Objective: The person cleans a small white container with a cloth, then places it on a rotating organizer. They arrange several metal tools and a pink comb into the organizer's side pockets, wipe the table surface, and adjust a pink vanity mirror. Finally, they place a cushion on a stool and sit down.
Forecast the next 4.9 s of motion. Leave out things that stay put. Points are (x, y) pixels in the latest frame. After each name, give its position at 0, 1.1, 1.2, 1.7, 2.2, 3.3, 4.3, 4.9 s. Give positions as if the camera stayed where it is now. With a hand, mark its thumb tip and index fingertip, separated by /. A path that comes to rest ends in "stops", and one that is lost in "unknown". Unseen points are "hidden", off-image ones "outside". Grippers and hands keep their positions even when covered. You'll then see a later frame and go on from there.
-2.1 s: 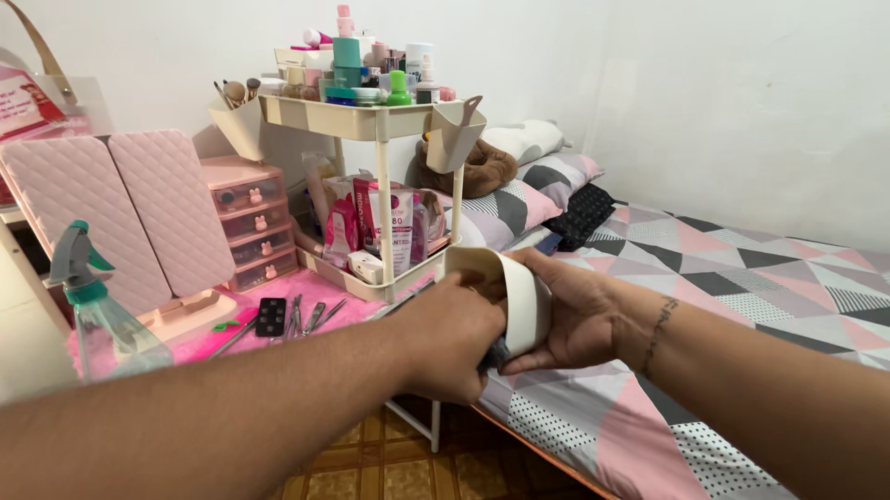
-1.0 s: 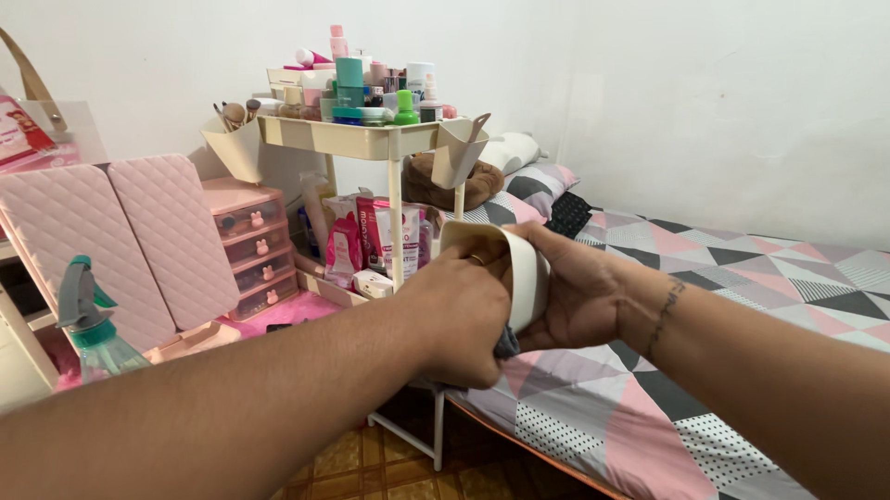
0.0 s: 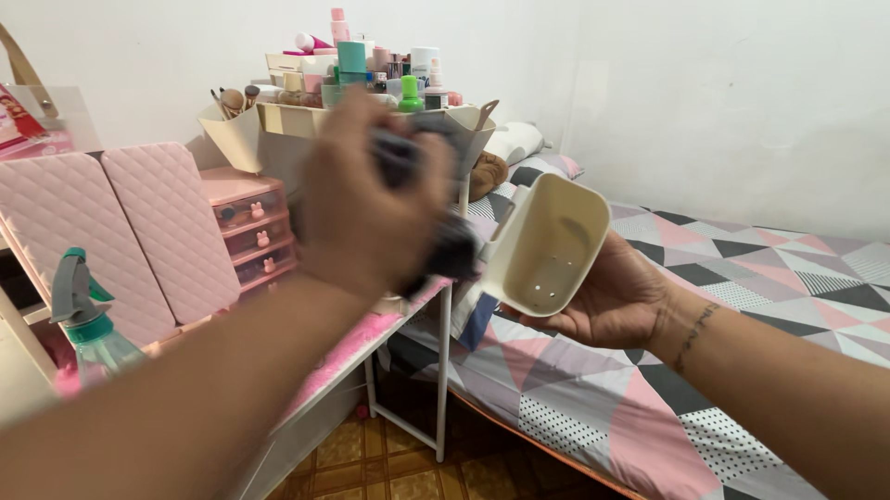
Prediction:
cream plastic hanging cup: (548, 246) (503, 273) (500, 290) (503, 272) (501, 262) (511, 256) (492, 280) (554, 219)
dark gray cloth: (424, 201) (442, 366) (447, 398) (469, 373) (440, 375) (475, 371) (437, 379) (471, 255)
left hand: (427, 139)/(396, 140) (522, 353)/(508, 353) (528, 366)/(508, 345) (521, 363)/(497, 356) (533, 322)/(515, 266) (597, 351)/(556, 284) (521, 297)/(510, 288) (431, 124)/(446, 148)
right hand: (570, 202)/(510, 240) (511, 240)/(477, 279) (507, 250)/(474, 284) (513, 229)/(486, 261) (521, 222)/(484, 249) (543, 227)/(492, 264) (515, 233)/(477, 256) (565, 189)/(517, 213)

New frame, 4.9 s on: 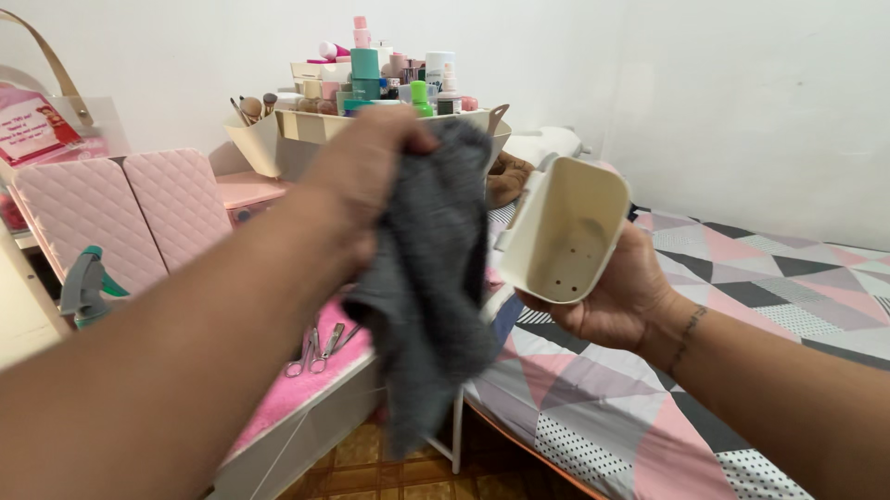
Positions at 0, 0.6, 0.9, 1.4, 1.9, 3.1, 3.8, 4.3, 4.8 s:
cream plastic hanging cup: (563, 231) (506, 288) (487, 284) (472, 245) (401, 258) (456, 194) (459, 148) (456, 158) (445, 154)
dark gray cloth: (428, 271) (495, 417) (470, 401) (249, 346) (283, 370) stops
long metal tool with pronged tip: hidden (274, 365) (274, 365) hidden hidden (283, 360) (265, 278) (297, 153) (389, 208)
left hand: (425, 129)/(442, 155) (535, 342)/(535, 320) (524, 299)/(509, 275) (301, 286)/(302, 283) (398, 289)/(395, 256) (262, 377)/(264, 376) (258, 312)/(239, 303) (312, 183)/(313, 181) (382, 184)/(386, 205)
right hand: (577, 198)/(523, 223) (513, 239)/(477, 275) (502, 228)/(468, 263) (517, 224)/(469, 249) (461, 253)/(420, 279) (454, 212)/(501, 180) (451, 164)/(503, 132) (456, 176)/(522, 140) (426, 227)/(426, 261)

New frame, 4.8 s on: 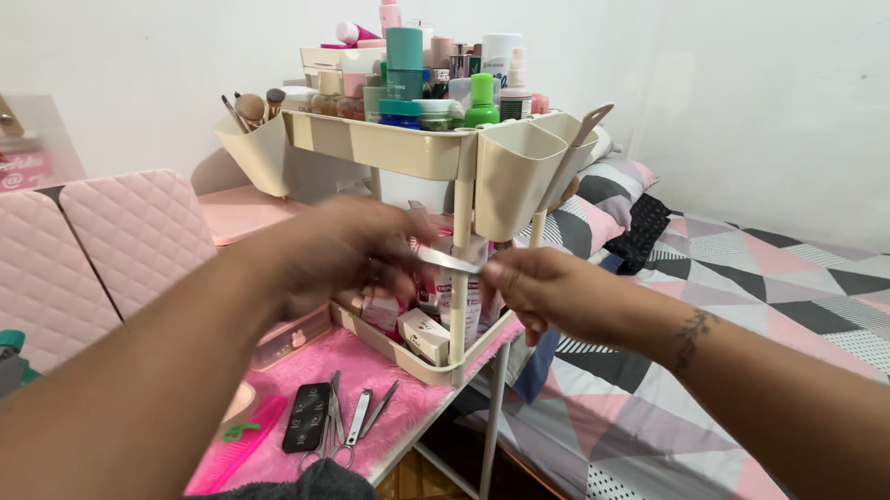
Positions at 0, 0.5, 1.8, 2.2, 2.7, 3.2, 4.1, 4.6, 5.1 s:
long metal tool with pronged tip: (448, 261) (455, 217) (565, 128) stops
silver nail clipper: (359, 415) (359, 415) (359, 415) (353, 397) (445, 288) (498, 258) (528, 244) (506, 257) (528, 201)
left hand: (425, 214)/(426, 238) (425, 192)/(433, 206) (363, 426)/(348, 411) (357, 417)/(334, 413) (427, 282)/(423, 300) (481, 221)/(485, 237) (478, 232)/(478, 227) (464, 232)/(464, 225) (529, 179)/(524, 189)
right hand: (480, 269)/(476, 309) (497, 234)/(471, 260) (608, 175)/(615, 190) (542, 281)/(537, 293) (483, 282)/(465, 275) (506, 268)/(499, 280) (558, 208)/(537, 210) (537, 230)/(512, 234) (522, 229)/(502, 222)

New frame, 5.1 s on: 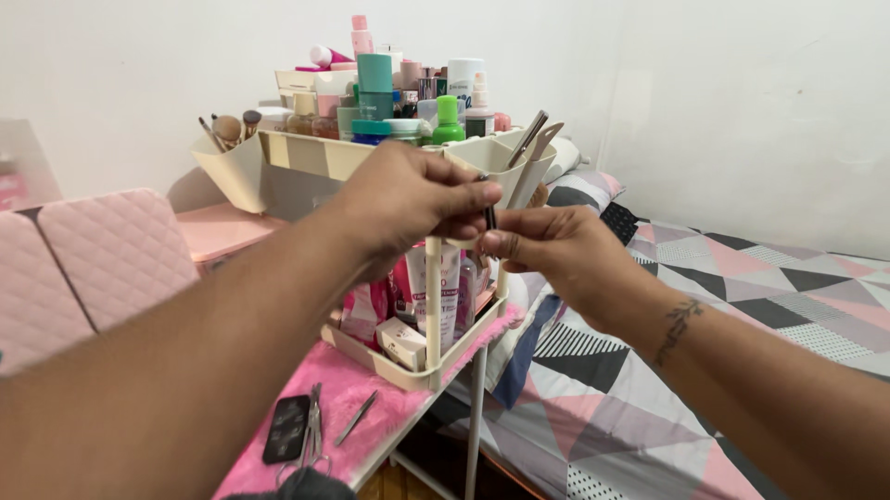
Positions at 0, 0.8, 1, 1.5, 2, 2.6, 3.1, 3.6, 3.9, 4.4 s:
slim metal tweezers: (355, 418) (355, 418) (355, 418) (373, 403) (461, 228) (478, 149) (449, 183) (455, 175) stops
left hand: (494, 191)/(491, 200) (409, 123)/(377, 134) (346, 327)/(342, 330) (362, 425)/(345, 417) (470, 222)/(458, 231) (495, 121)/(486, 128) (471, 165)/(468, 153) (335, 308)/(329, 314) (321, 420)/(321, 412) (328, 423)/(326, 417)
right hand: (490, 237)/(472, 232) (490, 288)/(485, 305) (486, 301)/(481, 314) (484, 313)/(478, 326) (479, 246)/(464, 246) (521, 220)/(503, 211) (498, 248)/(477, 247) (463, 282)/(446, 279) (468, 286)/(451, 287) (472, 283)/(454, 283)

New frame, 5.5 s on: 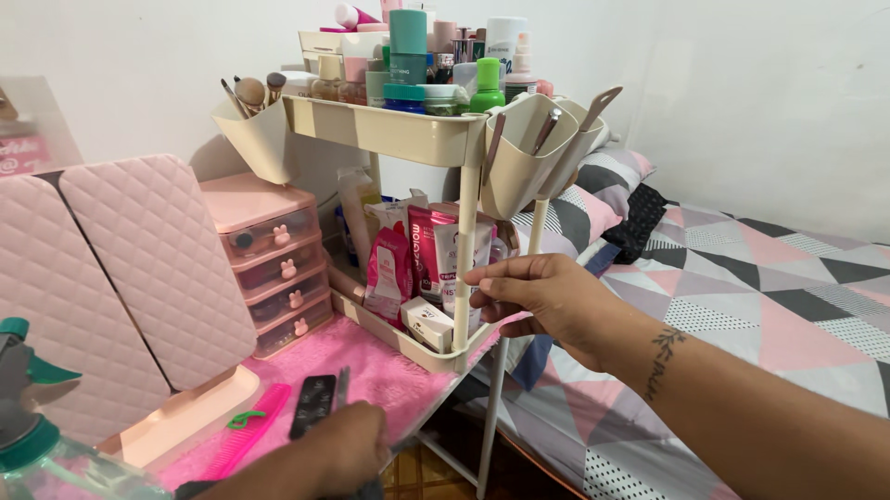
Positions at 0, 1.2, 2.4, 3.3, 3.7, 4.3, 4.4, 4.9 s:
thin flat metal manicure tool: (342, 392) (507, 144) (506, 158) stops
small steel scissors: (340, 406) (340, 406) (345, 412) (355, 376) (357, 294) (487, 185) (503, 194) (550, 184)
left hand: (379, 453)/(373, 448) (522, 115)/(525, 108) (341, 405)/(329, 403) (356, 382)/(347, 384) (367, 301)/(358, 303) (472, 173)/(481, 180) (498, 175)/(504, 188) (530, 164)/(540, 183)
right hand: (488, 283)/(470, 285) (529, 159)/(537, 143) (534, 164)/(541, 170) (528, 200)/(566, 148) (528, 166)/(543, 152) (548, 176)/(506, 243) (527, 207)/(502, 253) (566, 201)/(569, 229)

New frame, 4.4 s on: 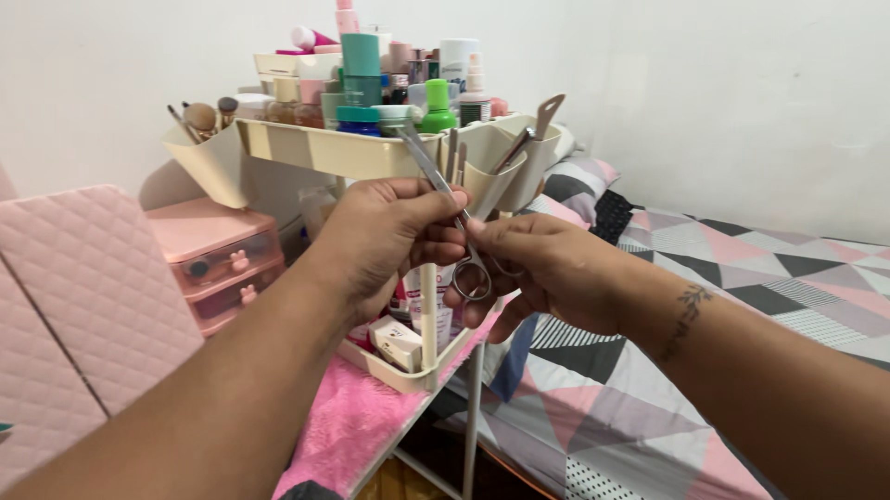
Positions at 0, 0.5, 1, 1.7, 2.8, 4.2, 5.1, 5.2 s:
small steel scissors: (453, 215) (503, 203) (567, 50) (530, 143) (511, 157) stops
black blister pack: (283, 437) (283, 437) (283, 437) (283, 437) (420, 302) hidden hidden hidden
small green clip: (207, 455) (207, 455) (207, 455) (207, 455) hidden (230, 448) (498, 232) (539, 190)
left hand: (457, 193)/(464, 205) (487, 181)/(498, 199) (474, 75)/(486, 92) (280, 347)/(273, 353) (413, 308)/(404, 324) (216, 430)/(200, 439) (455, 275)/(461, 277) (420, 281)/(426, 289)
right hand: (486, 224)/(465, 269) (523, 216)/(528, 243) (641, 48)/(617, 61) (529, 146)/(515, 134) (437, 276)/(438, 290) (534, 148)/(530, 138) (518, 229)/(508, 228) (550, 175)/(545, 179)

